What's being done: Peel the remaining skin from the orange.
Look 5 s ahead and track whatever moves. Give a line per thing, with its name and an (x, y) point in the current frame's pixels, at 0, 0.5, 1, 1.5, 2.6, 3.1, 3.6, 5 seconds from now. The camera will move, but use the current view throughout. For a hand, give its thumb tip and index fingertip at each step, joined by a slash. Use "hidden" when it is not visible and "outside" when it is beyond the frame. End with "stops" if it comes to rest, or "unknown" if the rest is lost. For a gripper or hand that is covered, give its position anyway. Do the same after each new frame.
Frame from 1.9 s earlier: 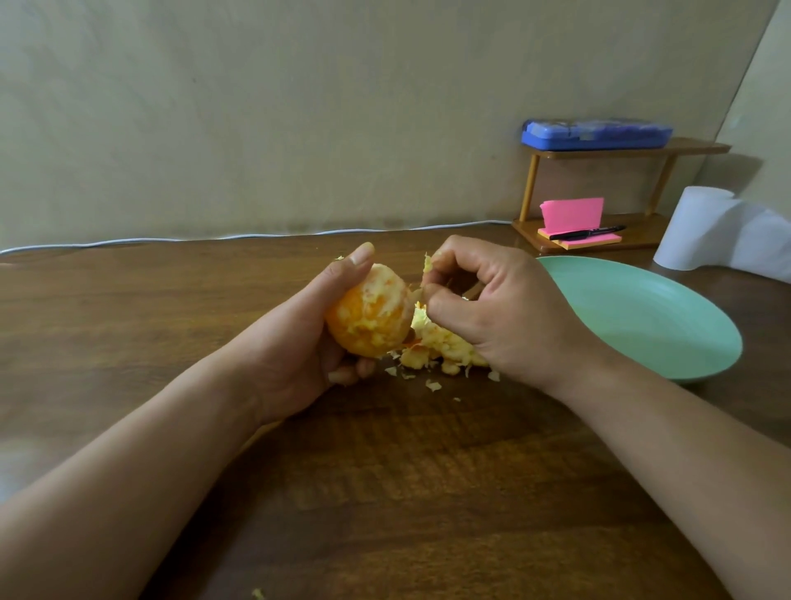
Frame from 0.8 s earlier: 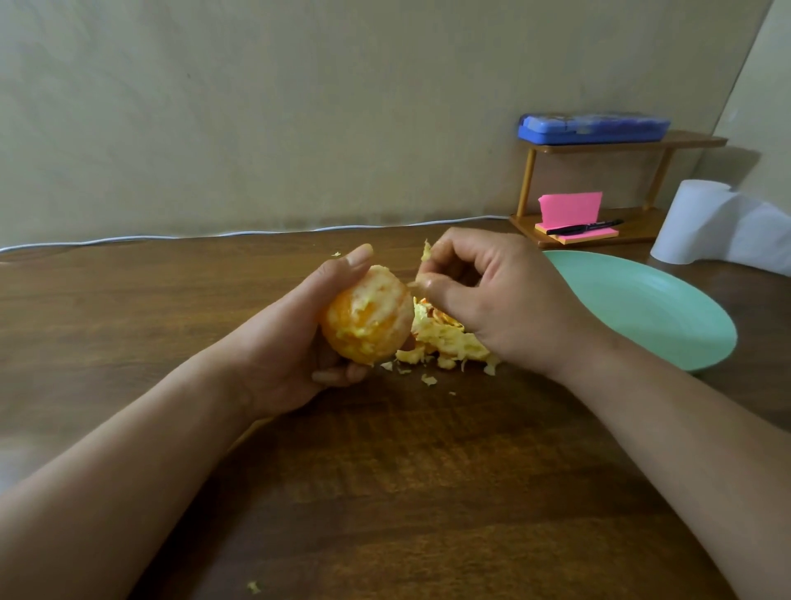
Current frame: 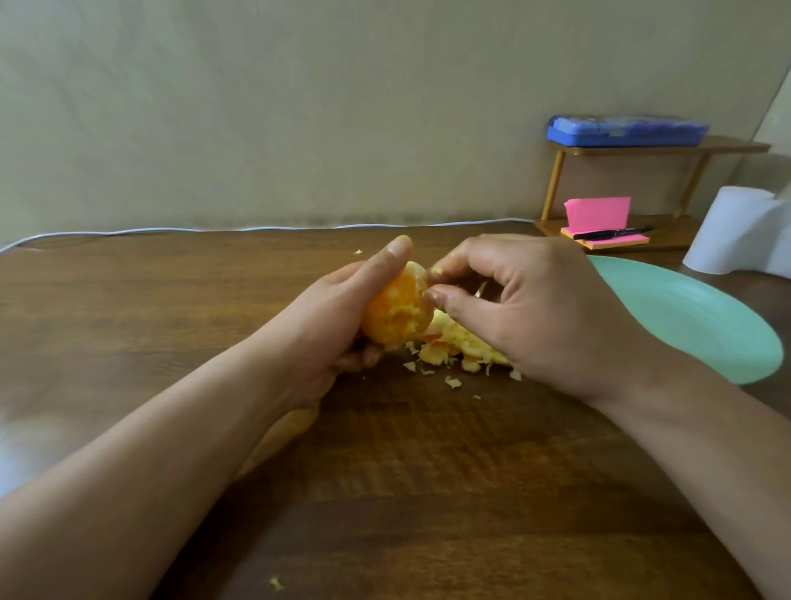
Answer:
peeled orange: (397, 306) (401, 330) (397, 333) (394, 331) (394, 333) (396, 314) (406, 279) (401, 293)
left hand: (406, 240)/(422, 293) (426, 259)/(425, 312) (423, 262)/(415, 339) (417, 267)/(422, 320) (422, 264)/(424, 318) (404, 250)/(417, 315) (429, 308)/(419, 272) (417, 280)/(424, 287)
right hand: (436, 292)/(432, 283) (439, 300)/(443, 304) (436, 310)/(435, 310) (436, 311)/(441, 314) (434, 324)/(443, 324) (445, 287)/(438, 295) (456, 261)/(447, 251) (452, 276)/(446, 280)

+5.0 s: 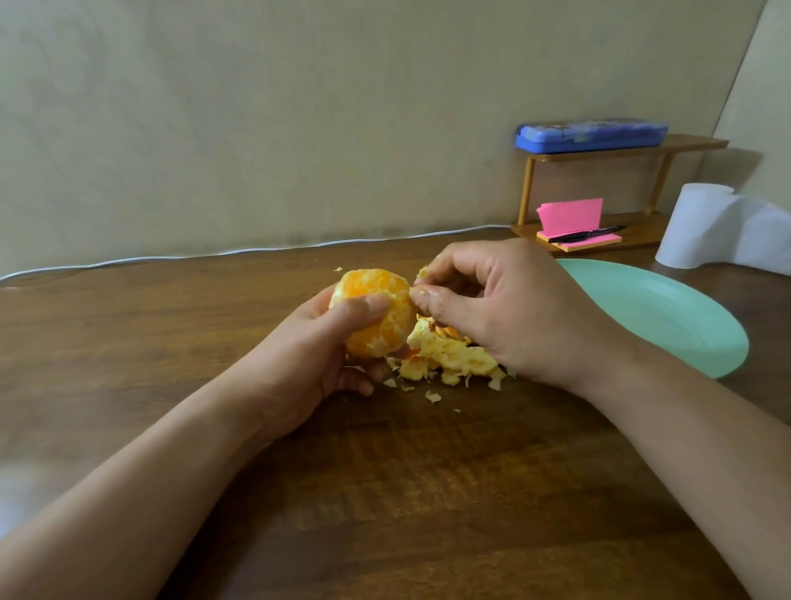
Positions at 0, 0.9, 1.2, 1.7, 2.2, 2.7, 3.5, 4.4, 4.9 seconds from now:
peeled orange: (373, 313) (373, 315) (377, 323) (350, 292) (355, 291) (363, 279) (357, 273) (366, 279) (362, 286)
left hand: (385, 301)/(397, 305) (374, 291)/(401, 323) (385, 303)/(398, 335) (346, 262)/(386, 304) (368, 275)/(367, 274) (392, 272)/(362, 260) (363, 258)/(372, 263) (363, 254)/(390, 278) (376, 276)/(365, 276)
right hand: (421, 294)/(416, 297) (421, 298)/(414, 297) (426, 315)/(430, 323) (425, 313)/(438, 337) (395, 309)/(401, 324) (397, 303)/(397, 325) (400, 292)/(400, 303) (414, 304)/(401, 316) (409, 297)/(405, 301)

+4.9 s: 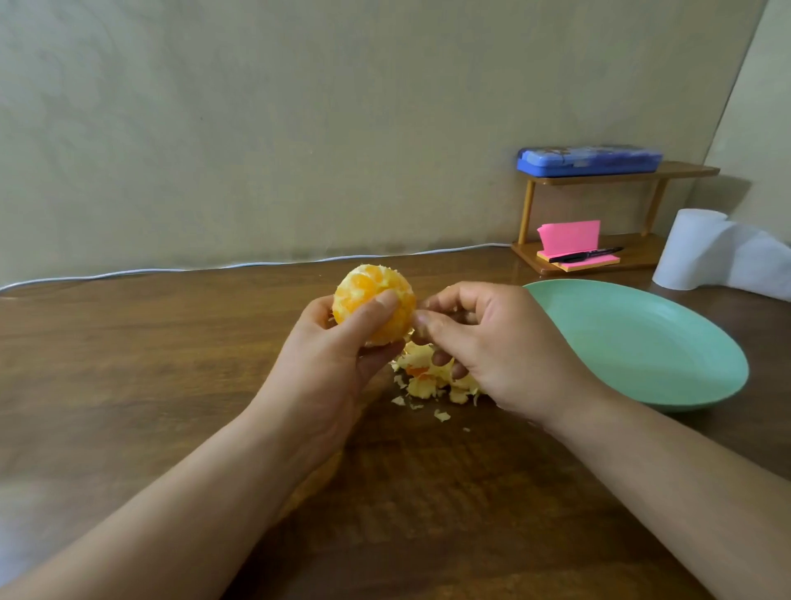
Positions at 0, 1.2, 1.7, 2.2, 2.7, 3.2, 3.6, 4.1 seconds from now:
peeled orange: (373, 304) (382, 303) (351, 297) (370, 313) (378, 311) stops
left hand: (389, 296)/(375, 294) (377, 286)/(398, 299) (336, 272)/(383, 304) (362, 290)/(394, 315) (379, 293)/(408, 308) (385, 296)/(403, 306) (382, 294)/(397, 302) (393, 295)/(382, 296)
right hand: (420, 316)/(416, 320) (444, 305)/(434, 315) (436, 343)/(425, 333) (428, 331)/(428, 337) (401, 325)/(406, 341) (411, 318)/(410, 340) stops

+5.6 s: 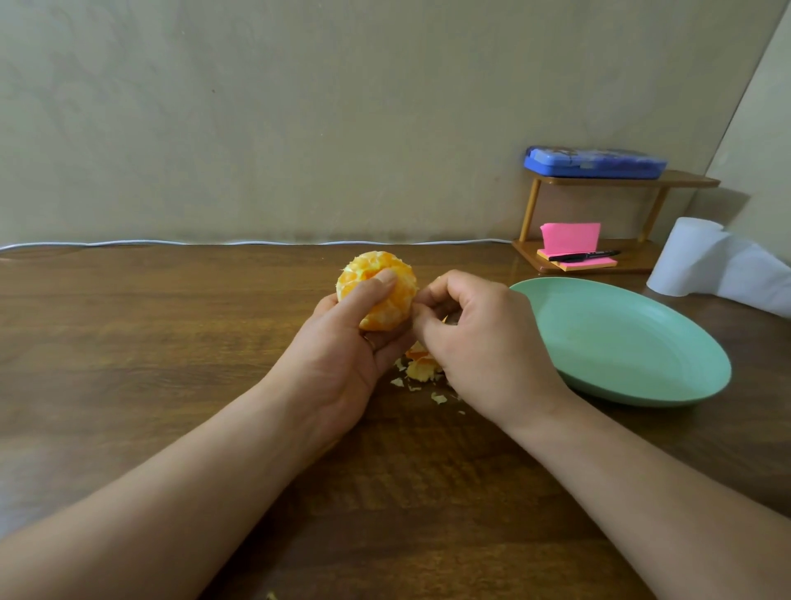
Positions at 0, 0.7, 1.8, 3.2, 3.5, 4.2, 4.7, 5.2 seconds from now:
peeled orange: (377, 291) (381, 286) (383, 280) (366, 293) (379, 299) (388, 304) (395, 303) (395, 302)
left hand: (391, 277)/(389, 289) (402, 281)/(376, 277) (418, 290)/(366, 261) (358, 270)/(394, 299) (374, 291)/(392, 289) (407, 313)/(392, 278) (421, 334)/(400, 267) (419, 340)/(394, 265)
right hand: (414, 303)/(414, 308) (413, 301)/(421, 314) (414, 303)/(419, 318) (427, 309)/(430, 315) (441, 308)/(433, 281) (434, 304)/(433, 315) (438, 294)/(431, 284) (424, 308)/(423, 277)

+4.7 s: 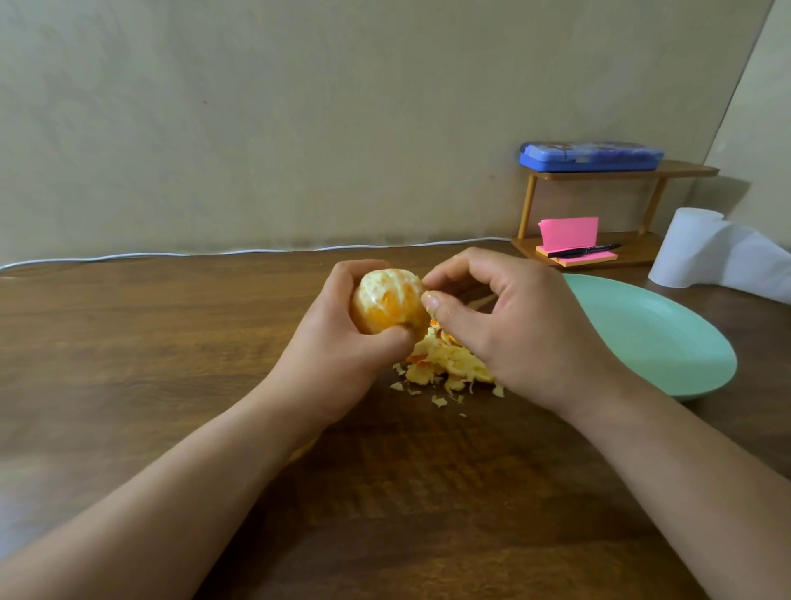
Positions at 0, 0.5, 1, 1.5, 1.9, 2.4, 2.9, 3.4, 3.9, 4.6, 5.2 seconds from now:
peeled orange: (391, 307) (389, 306) (398, 340) (393, 361) (389, 332) (386, 286) (398, 313) (399, 320) (395, 333) (395, 325) (394, 319)
left hand: (417, 337)/(394, 270) (416, 343)/(388, 268) (412, 386)/(420, 306) (398, 397)/(417, 321) (397, 340)/(387, 296) (417, 300)/(381, 251) (419, 345)/(406, 286) (415, 350)/(408, 292) (405, 364)/(409, 308) (383, 348)/(411, 301) (392, 333)/(413, 289)
right hand: (433, 296)/(425, 287) (418, 311)/(417, 280) (426, 325)/(420, 314) (428, 332)/(414, 326) (420, 322)/(414, 295) (432, 286)/(421, 279) (444, 300)/(437, 304) (449, 307)/(449, 315) (437, 323)/(437, 332) (447, 313)/(452, 318) (459, 297)/(461, 304)

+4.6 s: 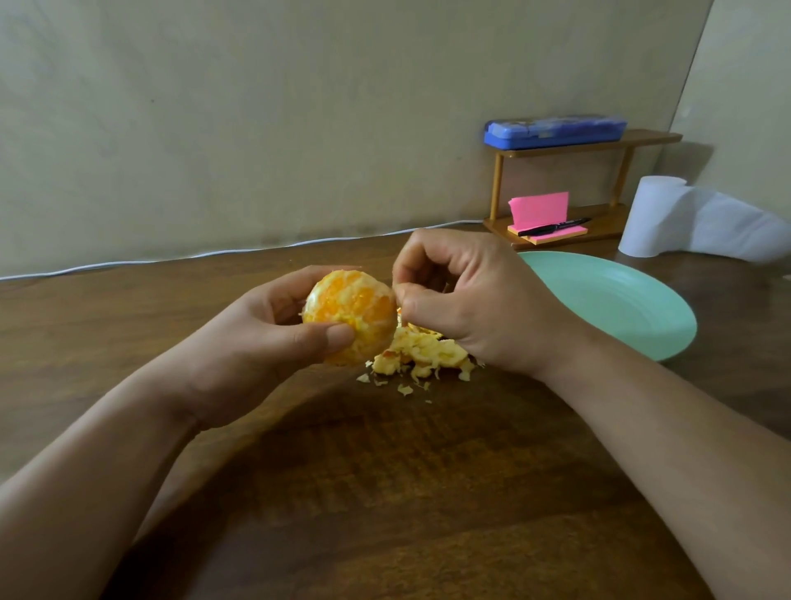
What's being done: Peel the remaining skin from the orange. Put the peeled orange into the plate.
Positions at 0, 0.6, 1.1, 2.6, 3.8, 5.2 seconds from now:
peeled orange: (350, 317) (342, 311) (303, 282) (314, 283) (345, 319) (321, 296)
left hand: (335, 342)/(367, 292) (332, 326)/(366, 279) (277, 278)/(347, 267) (280, 268)/(352, 267) (342, 333)/(369, 299) (318, 284)/(339, 291)
right hand: (401, 300)/(406, 306) (413, 284)/(416, 290) (416, 291)/(396, 302) (402, 292)/(395, 304) (388, 287)/(385, 298) (411, 296)/(394, 286)

